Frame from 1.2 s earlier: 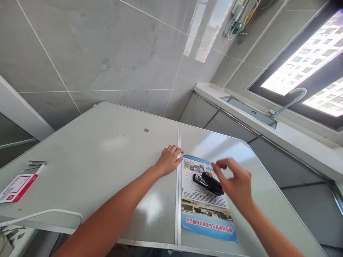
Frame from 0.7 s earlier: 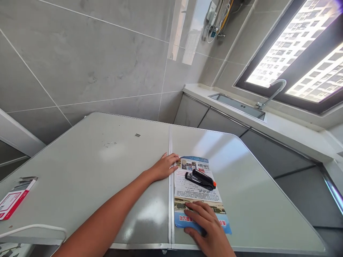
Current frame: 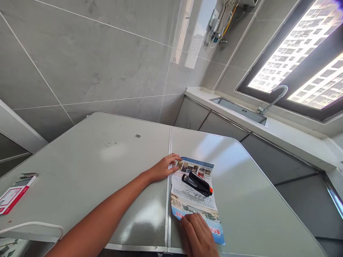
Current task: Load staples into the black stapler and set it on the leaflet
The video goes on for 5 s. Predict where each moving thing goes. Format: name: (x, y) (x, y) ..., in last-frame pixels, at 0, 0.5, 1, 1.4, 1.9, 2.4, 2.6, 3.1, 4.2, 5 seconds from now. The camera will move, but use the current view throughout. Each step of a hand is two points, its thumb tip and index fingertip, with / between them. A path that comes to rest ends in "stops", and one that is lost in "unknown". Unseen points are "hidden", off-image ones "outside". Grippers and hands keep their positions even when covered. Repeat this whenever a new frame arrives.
blue and white printed leaflet: (195, 197) (196, 197) (173, 188) (141, 187) (129, 187) stops
black stapler with orange button: (198, 184) (198, 185) (178, 178) (147, 173) (138, 173) stops
left hand: (180, 168)/(185, 161) (180, 169)/(185, 162) (162, 156)/(161, 155) (131, 153)/(133, 150) (126, 150)/(130, 149) (134, 147)/(133, 151) stops
right hand: (188, 227)/(180, 221) (195, 229)/(189, 223) (155, 220)/(155, 227) (109, 228)/(112, 227) (110, 214)/(120, 211) (165, 148)/(162, 149) (164, 150)/(161, 151) (162, 153)/(160, 153) (163, 153)/(158, 152) (161, 153)/(156, 148)

